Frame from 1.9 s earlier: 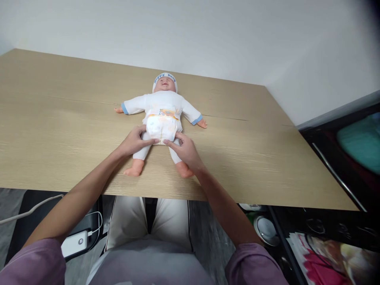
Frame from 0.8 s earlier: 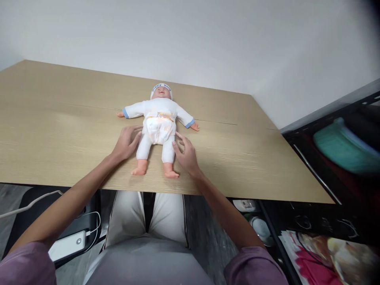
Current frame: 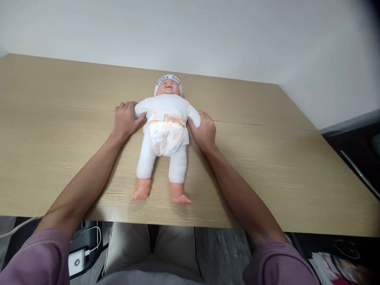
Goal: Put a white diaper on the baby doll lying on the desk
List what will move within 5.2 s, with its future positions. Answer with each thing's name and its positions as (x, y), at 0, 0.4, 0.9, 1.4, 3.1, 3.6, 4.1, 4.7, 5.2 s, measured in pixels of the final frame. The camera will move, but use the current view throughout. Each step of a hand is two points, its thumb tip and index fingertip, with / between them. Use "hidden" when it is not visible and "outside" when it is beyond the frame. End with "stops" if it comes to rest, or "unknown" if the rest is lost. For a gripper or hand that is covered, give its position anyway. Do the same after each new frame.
baby doll in white clothes: (167, 120) (187, 166) outside (162, 279) (155, 265) outside outside outside outside
white diaper with orange print: (166, 135) (200, 185) outside (180, 281) (189, 269) (182, 242) (177, 220) stops
left hand: (146, 114)/(138, 108) (143, 162)/(127, 150) outside outside/(119, 275) (194, 278)/(196, 257) outside outside outside outside
right hand: (189, 117)/(193, 115) (206, 136)/(204, 130) (184, 269)/(173, 249) (172, 232)/(168, 218) outside unknown

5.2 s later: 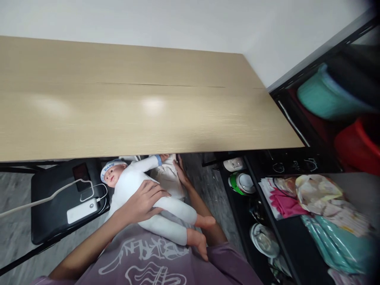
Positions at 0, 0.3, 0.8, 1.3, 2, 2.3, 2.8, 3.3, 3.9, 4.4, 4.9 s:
baby doll in white clothes: (138, 192) (138, 192) (138, 192) (138, 197) (154, 210) (161, 180) (153, 142) (148, 108) (148, 84) (148, 79) (146, 76)
white diaper with orange print: (167, 174) (168, 174) (168, 174) (172, 186) stops
left hand: (165, 208)/(169, 196) (166, 208)/(170, 196) (166, 211)/(172, 198) (119, 207)/(112, 200) (115, 214)/(112, 193) (128, 176)/(125, 162) (127, 131)/(119, 125) (128, 102)/(118, 101) (130, 81)/(121, 76) (127, 79)/(114, 74) (123, 78)/(107, 72)

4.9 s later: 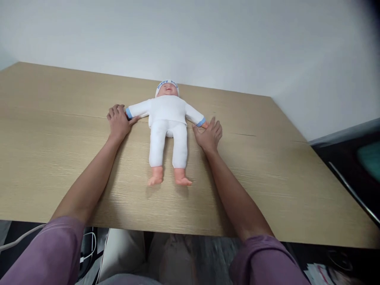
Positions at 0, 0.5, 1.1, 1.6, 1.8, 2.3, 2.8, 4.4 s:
white diaper with orange print: (177, 257) (177, 257) (177, 257) (172, 248) (173, 252) outside (164, 256) (166, 221)
left hand: (141, 115)/(125, 106) (136, 132)/(118, 117) (136, 186)/(130, 163) (154, 267)/(153, 254) (173, 258)/(169, 250) outside/(175, 283) (158, 281)/(159, 248) (132, 212)/(127, 205)
right hand: (194, 126)/(214, 118) (194, 140)/(212, 132) (193, 191)/(196, 173) (193, 258)/(193, 242) (184, 255)/(183, 245) outside (173, 264)/(173, 244) (145, 222)/(153, 192)

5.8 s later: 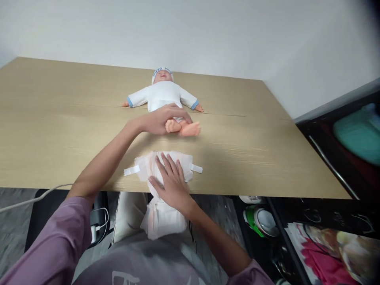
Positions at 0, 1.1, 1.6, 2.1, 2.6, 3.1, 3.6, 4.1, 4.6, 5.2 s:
baby doll in white clothes: (164, 101) (166, 91) (167, 92) (163, 95) (163, 104) (161, 105) (162, 113) stops
white diaper with orange print: (164, 190) hidden hidden (162, 135) (162, 136) (162, 136) (162, 129) (161, 109) (163, 124) (162, 130)
left hand: (181, 133)/(191, 129) (180, 101)/(185, 86) (181, 102)/(184, 88) (179, 115)/(183, 101) (151, 142)/(159, 131) (144, 144)/(154, 141) (151, 126)/(151, 126) (157, 91)/(152, 95) (151, 102)/(149, 103) (181, 123)/(181, 116)

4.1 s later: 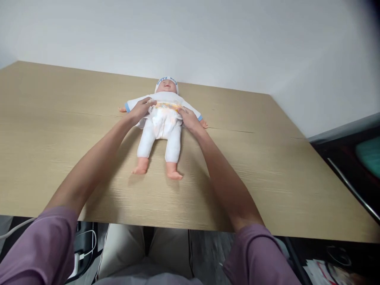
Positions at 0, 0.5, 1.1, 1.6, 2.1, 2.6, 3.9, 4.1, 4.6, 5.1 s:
white diaper with orange print: (163, 121) (164, 138) (163, 145) (163, 145) (163, 145) (161, 139) (159, 145) stops
left hand: (160, 102)/(154, 106) (152, 114)/(150, 115) (185, 139)/(185, 131) (183, 141)/(185, 125) (182, 140)/(185, 124) (143, 127)/(140, 118) unknown
right hand: (175, 104)/(174, 113) (185, 126)/(188, 128) (189, 140)/(195, 142) (190, 131)/(193, 138) (180, 138)/(176, 129) (180, 141)/(174, 127) (146, 134)/(153, 128) (150, 128)/(154, 130) (157, 123)/(159, 125) (165, 147)/(169, 153)

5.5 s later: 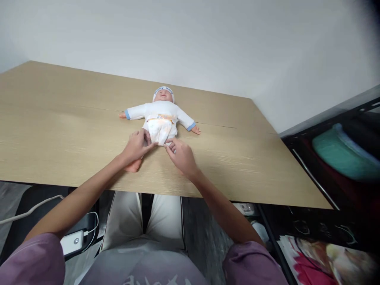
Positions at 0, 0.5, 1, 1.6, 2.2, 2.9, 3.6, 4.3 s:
baby doll in white clothes: (161, 118) (161, 118) (161, 118) (161, 118) (161, 118) (161, 118) (162, 118) (171, 249)
white diaper with orange print: (160, 131) (160, 127) (160, 128) (160, 129) (161, 129) (161, 129) (161, 131) (194, 263)
left hand: (157, 143)/(149, 141) (157, 138)/(152, 139) (156, 137)/(148, 132) (157, 133)/(154, 136) (155, 128)/(152, 136) (154, 128)/(151, 134) (144, 116)/(138, 107) (123, 275)/(124, 248)
right hand: (165, 146)/(165, 145) (161, 141)/(160, 141) (163, 138)/(171, 135) (163, 134)/(166, 141) (162, 135)/(166, 142) (165, 137)/(169, 141) (180, 121)/(186, 114) (188, 205)/(177, 192)

